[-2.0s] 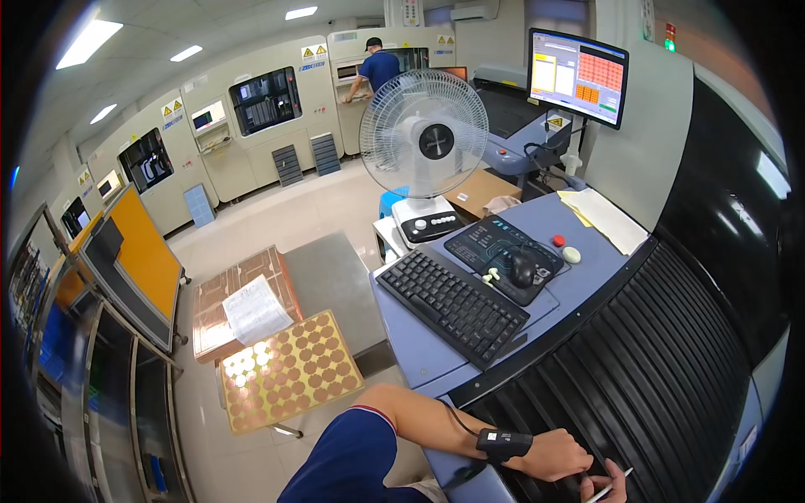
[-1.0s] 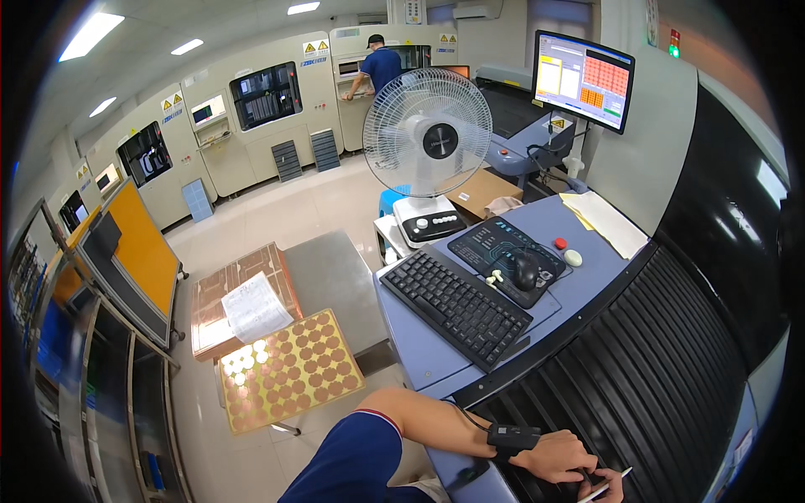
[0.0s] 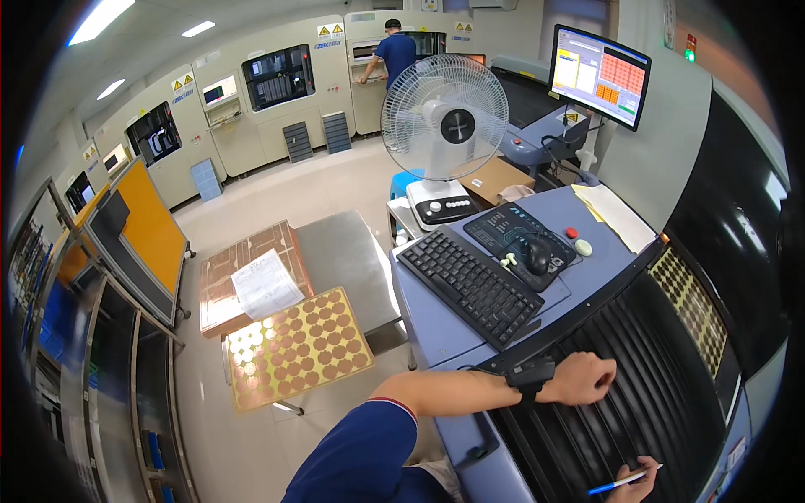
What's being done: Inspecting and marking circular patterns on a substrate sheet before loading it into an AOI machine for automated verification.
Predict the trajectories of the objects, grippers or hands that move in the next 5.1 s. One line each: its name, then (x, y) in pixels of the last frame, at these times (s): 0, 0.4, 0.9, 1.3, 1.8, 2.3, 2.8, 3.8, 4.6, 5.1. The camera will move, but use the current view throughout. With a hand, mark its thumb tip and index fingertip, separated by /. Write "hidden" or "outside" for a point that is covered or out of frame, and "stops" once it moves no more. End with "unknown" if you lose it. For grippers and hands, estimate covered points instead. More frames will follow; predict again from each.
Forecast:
white pen with blue cap: (625, 480) (650, 477) (642, 468) outside outside outside outside outside hidden hidden
yellow sheet with copper circles: (691, 308) (691, 308) (652, 384) (566, 388) (529, 391) (521, 388) (531, 394) (292, 349) (302, 346) (296, 337)
left hand: (605, 387)/(603, 380) (595, 366)/(603, 330) (612, 317)/(606, 292) (472, 386)/(475, 347) (441, 363)/(445, 323) (434, 354)/(437, 313) (440, 364)/(448, 323) (259, 392)/(264, 390) (359, 375)/(362, 353) (360, 364)/(363, 351)
right hand: (624, 465)/(638, 455) (653, 460)/(665, 457) (647, 457)/(661, 443) outside outside outside outside outside unknown

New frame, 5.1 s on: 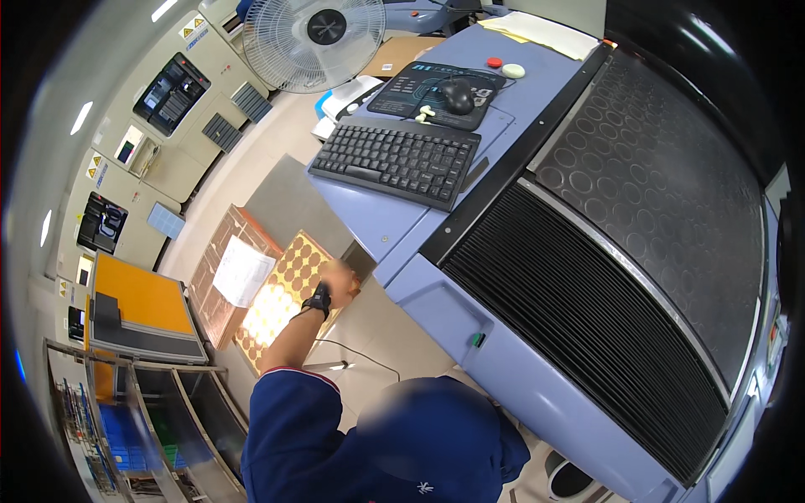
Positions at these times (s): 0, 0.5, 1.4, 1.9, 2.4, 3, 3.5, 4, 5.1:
white pen with blue cap: hidden hidden hidden (642, 502) outside outside (689, 313) (632, 289) (612, 306)
yellow sheet with copper circles: (287, 299) hidden hidden hidden hidden (311, 284) stops
yellow sheet with copper circles: hidden outside hidden hidden hidden (698, 362) (719, 209) (666, 208) (678, 225)
left hand: (358, 292)/(356, 279) (334, 285)/(335, 272) (350, 274)/(343, 265) (397, 215)/(390, 200) (391, 221)/(391, 222) (389, 224)/(390, 227) (384, 219)/(386, 225) (381, 222)/(382, 226) (369, 201)/(371, 200)

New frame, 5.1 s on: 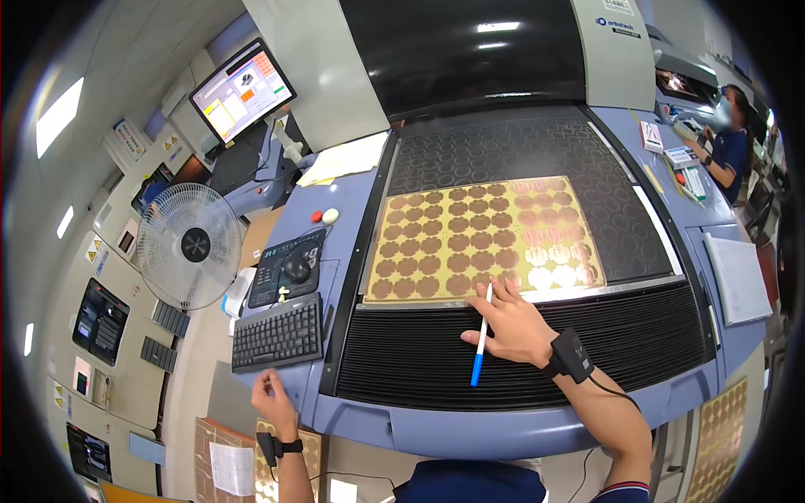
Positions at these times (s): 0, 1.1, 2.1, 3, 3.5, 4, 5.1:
white pen with blue cap: (483, 334) (489, 372) (492, 381) (488, 381) (490, 381) hidden (488, 382)
yellow sheet with copper circles: (483, 239) (445, 134) stops
left hand: (278, 375)/(279, 373) (456, 352)/(456, 341) (456, 353)/(460, 340) (459, 359)/(463, 343) (460, 364)/(463, 349) unknown
right hand: (464, 338)/(473, 298) (473, 361)/(463, 344) stops

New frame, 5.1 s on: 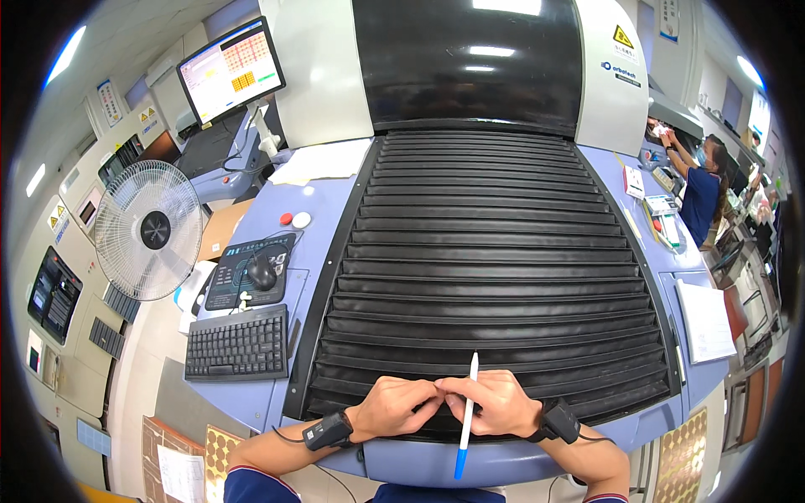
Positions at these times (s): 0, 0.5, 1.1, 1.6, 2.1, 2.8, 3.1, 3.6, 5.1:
white pen with blue cap: (468, 414) (468, 414) (468, 414) (469, 413) (491, 375) (507, 332) (511, 331) (573, 286) (488, 360)
yellow sheet with copper circles: (467, 160) (467, 160) (467, 160) (467, 160) (467, 160) (457, 271) (460, 263) (551, 194) (471, 266)
left hand: (438, 400)/(438, 394) (438, 401)/(438, 397) (438, 401)/(438, 397) (437, 401)/(439, 396) (388, 331)/(385, 329) (348, 294)/(339, 272) (330, 287)/(326, 266) (391, 336)/(385, 299) (370, 325)/(356, 308)
right hand: (455, 398)/(443, 384) (453, 398)/(443, 383) (452, 399)/(443, 384) (453, 399)/(444, 380) (480, 353)/(476, 336) (491, 328)/(507, 293) (502, 321)/(511, 293) (549, 241)/(547, 230) (477, 348)/(498, 331)

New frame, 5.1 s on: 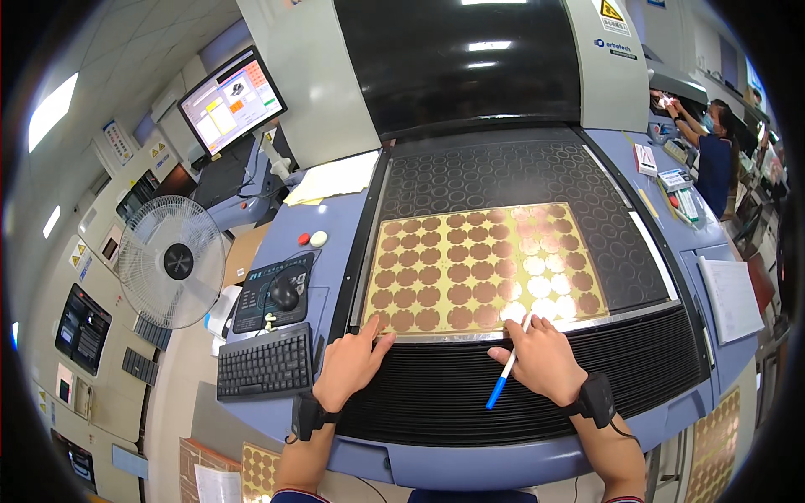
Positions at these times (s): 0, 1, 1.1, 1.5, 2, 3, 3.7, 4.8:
white pen with blue cap: (509, 361) (494, 359) (493, 358) (481, 382) (476, 410) stops
yellow sheet with copper circles: (481, 269) (516, 278) (512, 279) (475, 151) stops
left hand: (390, 336)/(375, 321) (256, 386)/(235, 374) (261, 383)/(242, 368) (430, 369)/(429, 339) (436, 380)/(439, 368) (449, 399)/(453, 391) stops
right hand: (497, 350)/(517, 330) (481, 354)/(505, 336) (481, 354)/(505, 335) (463, 369)/(463, 336) (456, 397)/(446, 377) stops

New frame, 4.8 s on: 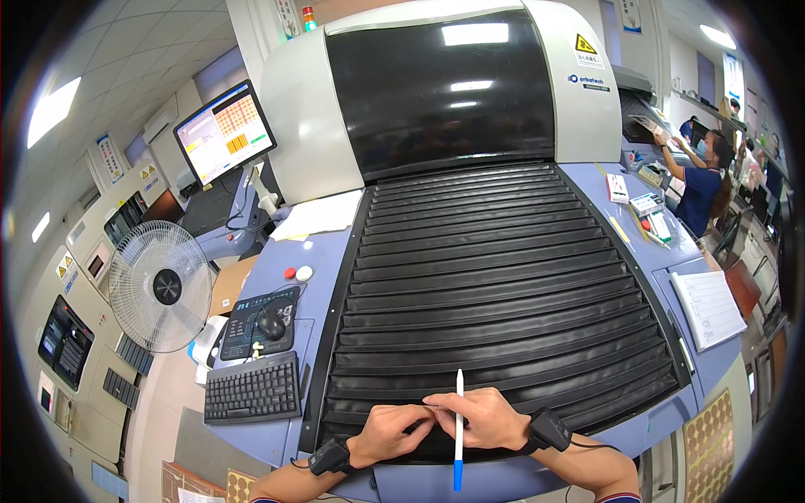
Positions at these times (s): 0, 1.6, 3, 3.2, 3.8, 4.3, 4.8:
white pen with blue cap: (459, 429) (459, 429) (467, 419) (480, 400) (511, 351) (505, 354) (480, 499)
yellow sheet with copper circles: (446, 195) (446, 195) (446, 195) (446, 195) (430, 308) (404, 324) (305, 423)
right hand: (441, 416)/(431, 400) (441, 416)/(431, 400) (451, 406)/(440, 386) (465, 384)/(456, 364) (499, 337)/(500, 314) (497, 345)/(502, 320) (455, 473)/(466, 425)

